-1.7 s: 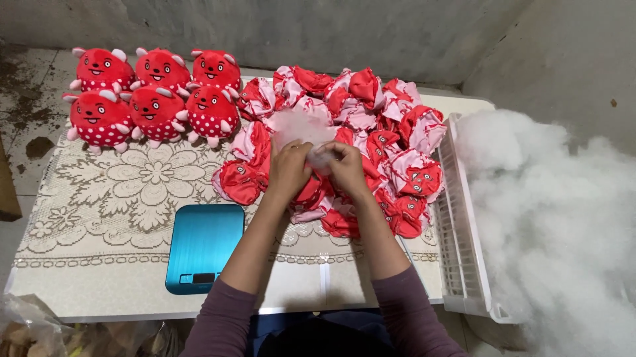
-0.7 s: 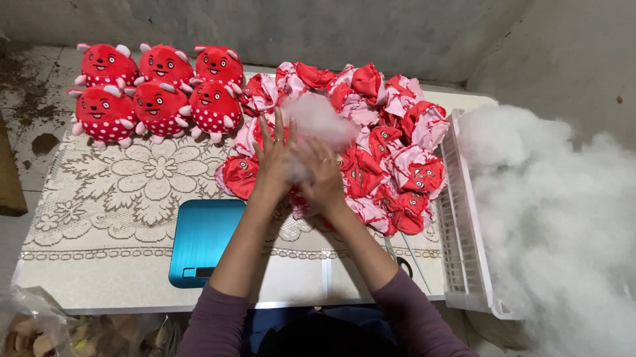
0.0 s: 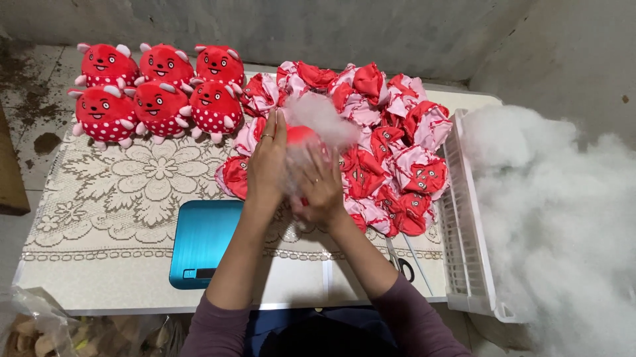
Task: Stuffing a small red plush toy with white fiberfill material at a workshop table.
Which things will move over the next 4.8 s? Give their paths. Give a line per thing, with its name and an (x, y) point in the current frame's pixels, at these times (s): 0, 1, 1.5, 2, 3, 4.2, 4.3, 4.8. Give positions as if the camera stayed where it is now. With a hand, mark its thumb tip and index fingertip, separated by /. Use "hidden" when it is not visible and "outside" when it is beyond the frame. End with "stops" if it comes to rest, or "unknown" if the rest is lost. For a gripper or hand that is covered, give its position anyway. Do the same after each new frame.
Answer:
red polka-dot plush toy: (300, 157) (305, 153) (312, 152) (305, 146) (313, 147) (301, 153) (299, 149) (305, 151)
small tuft of white fiberfill: (297, 171) (305, 160) hidden hidden hidden hidden hidden hidden
left hand: (285, 154)/(282, 113) (288, 150)/(284, 116) (301, 154)/(301, 127) (288, 137)/(288, 107) (321, 154)/(316, 129) (324, 169)/(321, 144) (322, 164)/(318, 137) (330, 169)/(329, 146)
right hand: (290, 190)/(286, 160) (304, 168)/(304, 144) (313, 138)/(316, 137) (305, 156)/(304, 135) (327, 143)/(319, 128) (306, 141)/(302, 124) (305, 143)/(307, 120) (313, 145)/(315, 128)

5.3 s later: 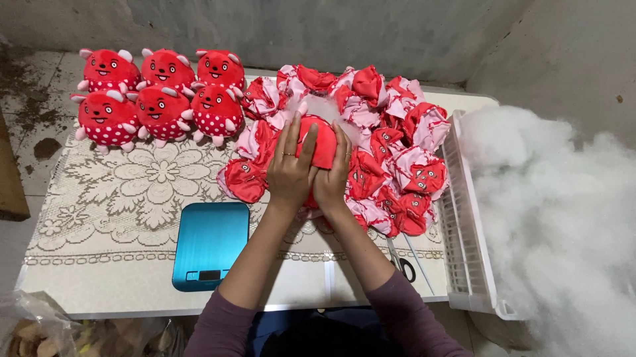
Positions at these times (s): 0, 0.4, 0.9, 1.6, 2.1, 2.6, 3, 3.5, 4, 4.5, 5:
red polka-dot plush toy: (313, 147) (307, 149) (315, 150) (313, 148) (289, 145) (301, 185) (312, 188) (309, 189) (308, 186) (301, 184) (313, 174)
clump of white fiberfill: (322, 110) (322, 110) (322, 110) (322, 110) (322, 110) (314, 133) (312, 131) (307, 134) (313, 131) (313, 121) (313, 121)
small tuft of white fiberfill: hidden hidden hidden hidden hidden hidden (326, 156) (367, 132) (322, 165) (312, 168) (327, 160)
left hand: (317, 149)/(316, 125) (294, 143)/(297, 127) (315, 156)/(311, 130) (309, 148)/(309, 131) (278, 140)/(276, 122) (290, 175)/(297, 118) (314, 167)/(324, 146) (301, 167)/(310, 145) (303, 171)/(303, 122) (298, 165)/(300, 155) (309, 148)/(314, 145)
right hand: (325, 150)/(332, 125) (312, 160)/(317, 134) (319, 145)/(314, 142) (317, 146)/(326, 128) (292, 159)/(303, 138) (326, 160)/(324, 147) (323, 156)/(318, 146) (379, 117)/(386, 110) (318, 161)/(320, 148) (306, 170)/(306, 160) (315, 162)/(315, 133)

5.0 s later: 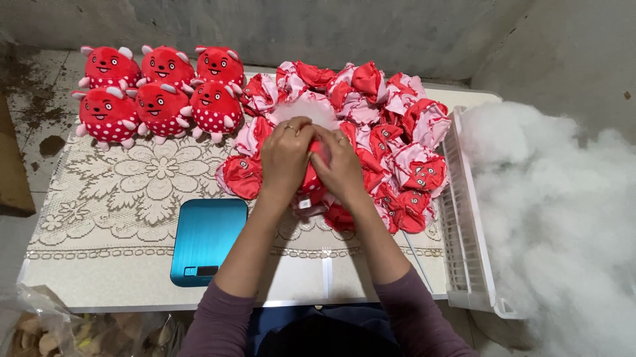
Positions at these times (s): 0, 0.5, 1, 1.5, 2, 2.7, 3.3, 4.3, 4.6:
red polka-dot plush toy: (310, 169) (312, 147) (322, 148) (311, 139) (325, 147) (327, 149) (320, 145) (312, 142) (305, 144)
small tuft of white fiberfill: (324, 154) (330, 142) (331, 151) hidden hidden hidden hidden hidden hidden
left hand: (305, 142)/(311, 139) (307, 137)/(303, 116) (319, 149)/(319, 124) (301, 134)/(296, 112) (325, 152)/(327, 131) (319, 147)/(320, 128) (321, 149)/(311, 119) (310, 152)/(310, 122) (322, 169)/(327, 133)
right hand: (312, 156)/(312, 127) (317, 142)/(322, 119) (331, 139)/(335, 117) (310, 172)/(305, 151) (334, 126)/(336, 114) (326, 146)/(336, 111) (322, 152)/(324, 131) (305, 152)/(320, 116) (318, 132)/(325, 105)

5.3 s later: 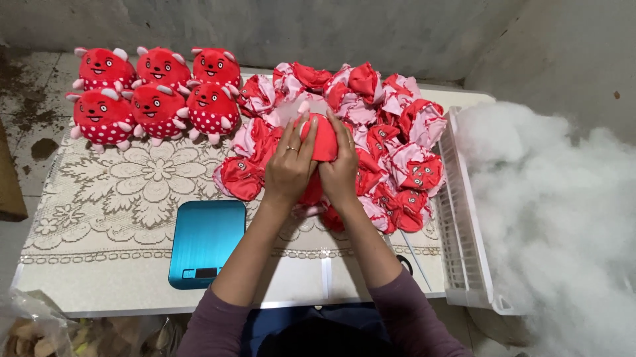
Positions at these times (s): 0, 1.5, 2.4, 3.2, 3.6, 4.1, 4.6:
left hand: (317, 145)/(318, 121) (297, 150)/(300, 124) (294, 142)/(296, 119) (290, 158)/(297, 123) (308, 161)/(310, 127) (302, 152)/(306, 127) (304, 155)/(304, 130)
right hand: (323, 149)/(328, 114) (307, 146)/(306, 122) (302, 158)/(300, 127) (303, 155)/(295, 139) (324, 155)/(317, 128) (319, 150)/(312, 130) (320, 149)/(312, 134)

